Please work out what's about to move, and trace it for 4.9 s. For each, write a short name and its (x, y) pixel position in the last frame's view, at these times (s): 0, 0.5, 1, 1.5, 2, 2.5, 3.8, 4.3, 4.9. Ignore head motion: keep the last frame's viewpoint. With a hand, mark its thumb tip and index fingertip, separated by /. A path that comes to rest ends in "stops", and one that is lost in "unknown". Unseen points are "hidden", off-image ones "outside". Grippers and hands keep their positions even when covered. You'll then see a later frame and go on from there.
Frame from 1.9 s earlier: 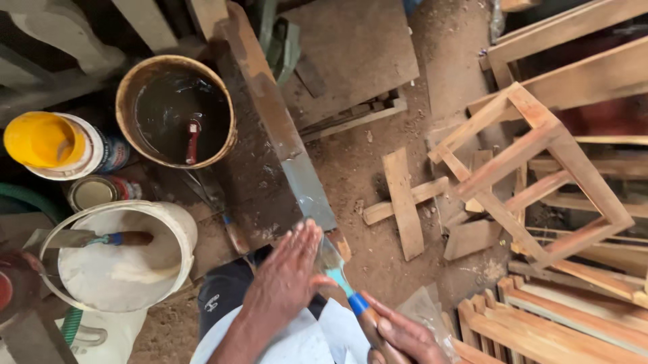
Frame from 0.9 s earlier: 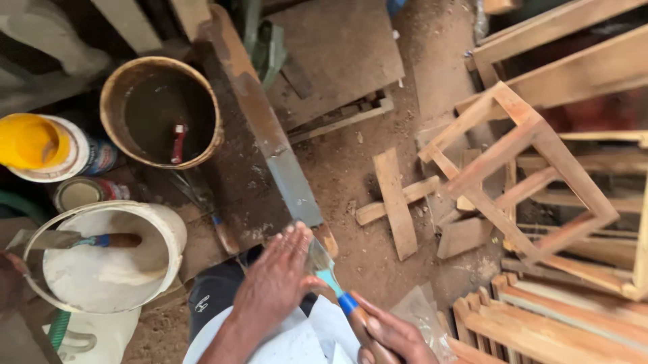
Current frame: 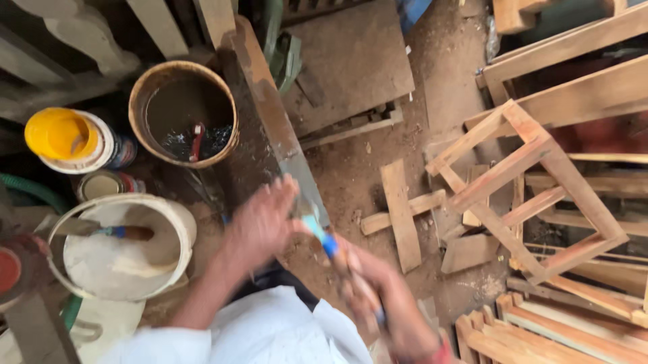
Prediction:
wide chisel with wooden handle and blue collar: (329, 245) (327, 235) (311, 226) (325, 240) (320, 228) (328, 238) (326, 254) (320, 230) (326, 244)
left hand: (309, 230)/(290, 185) (304, 224)/(288, 181) (291, 212)/(273, 170) (300, 220)/(285, 178) (299, 212)/(283, 169) (305, 222)/(287, 177) (304, 235)/(291, 193) (297, 215)/(281, 171) (306, 229)/(289, 183)
right hand: (355, 268)/(336, 247) (354, 256)/(332, 242) (338, 244)/(319, 226) (352, 256)/(333, 238) (348, 240)/(325, 226) (351, 251)/(330, 234) (349, 259)/(325, 244) (348, 251)/(326, 239) (353, 258)/(326, 245)

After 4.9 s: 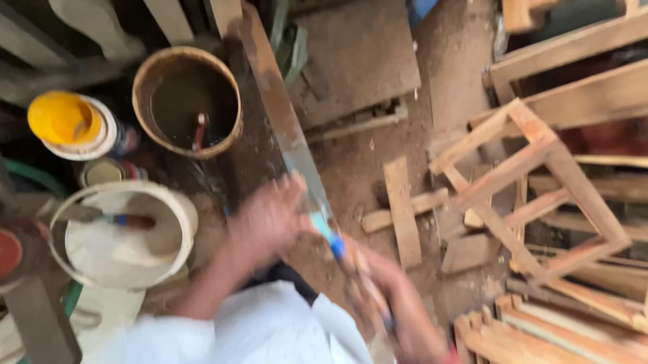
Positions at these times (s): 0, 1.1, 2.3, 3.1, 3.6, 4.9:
wide chisel with wooden handle and blue collar: (337, 247) (332, 230) (341, 268) (351, 269) (355, 296) (327, 233)
left hand: (317, 231)/(301, 183) (305, 215)/(290, 173) (318, 247)/(304, 201) (318, 252)/(318, 231) (332, 265)/(317, 217) (301, 211)/(292, 168)
right hand: (365, 262)/(337, 247) (357, 247)/(336, 232) (369, 285)/(349, 267) (371, 274)/(347, 254) (376, 307)/(358, 289) (355, 247)/(330, 226)

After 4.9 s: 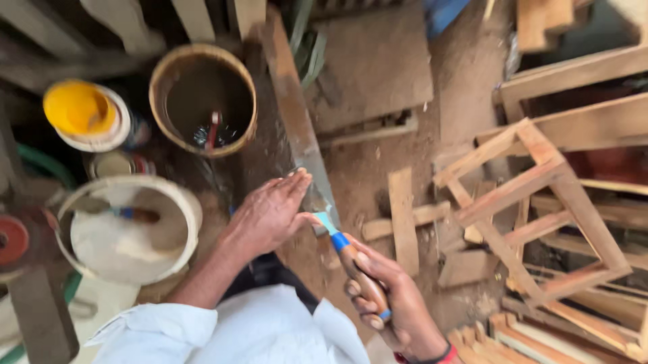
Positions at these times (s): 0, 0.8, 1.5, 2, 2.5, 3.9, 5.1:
wide chisel with wooden handle and blue collar: (340, 241) (348, 274) (359, 309) (353, 297) (355, 273) (361, 240) (353, 230)
left hand: (314, 215)/(307, 170) (315, 254)/(314, 234) (337, 275)/(324, 223) (329, 271)/(317, 222) (329, 250)/(317, 206) (333, 223)/(331, 190) (330, 208)/(318, 163)
right hand: (370, 258)/(345, 235) (372, 288)/(345, 268) (372, 300)/(358, 280) (371, 295)/(350, 277) (380, 282)/(361, 262) (387, 257)/(360, 240) (377, 241)/(355, 224)

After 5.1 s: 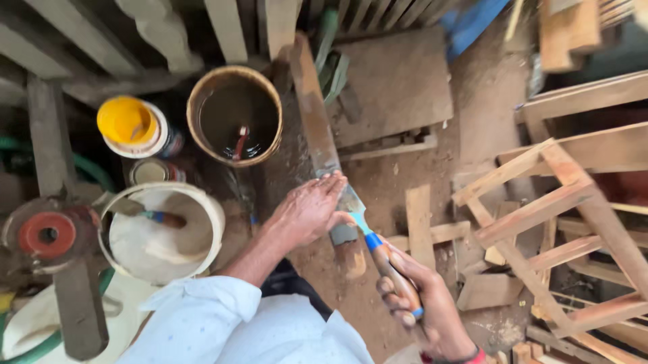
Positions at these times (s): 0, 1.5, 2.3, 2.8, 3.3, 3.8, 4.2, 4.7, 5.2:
wide chisel with wooden handle and blue collar: (373, 241) (389, 314) (372, 242) (377, 262) (382, 283) (389, 318) (382, 290) (372, 258) (374, 243)
left hand: (350, 218)/(339, 174) (373, 284)/(358, 231) (351, 222)/(340, 179) (352, 236)/(344, 192) (351, 258)/(350, 241) (359, 283)/(361, 244) (346, 266)/(347, 247) (347, 238)/(345, 206) (351, 224)/(341, 179)
right hand: (397, 252)/(375, 234) (397, 292)/(382, 273) (399, 262)/(380, 243) (405, 278)/(380, 255) (406, 290)/(383, 268) (402, 299)/(383, 279) (402, 288)/(385, 267) (400, 281)/(382, 261) (402, 262)/(383, 245)

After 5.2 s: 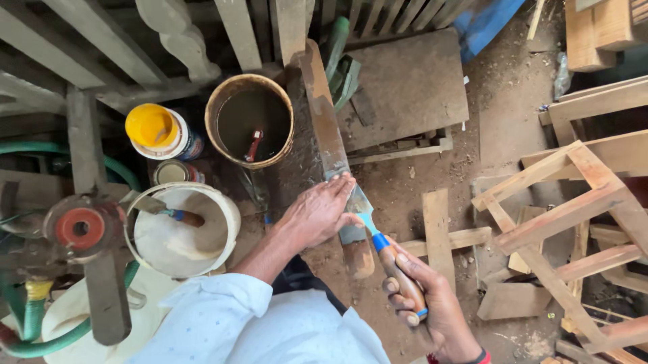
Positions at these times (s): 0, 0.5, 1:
wide chisel with wooden handle and blue collar: (381, 242) (374, 249) (390, 272)
left hand: (358, 223)/(348, 180) (357, 223)/(347, 177) (367, 244)/(359, 199)
right hand: (408, 260)/(390, 244) (401, 264)/(379, 242) (417, 283)/(394, 260)

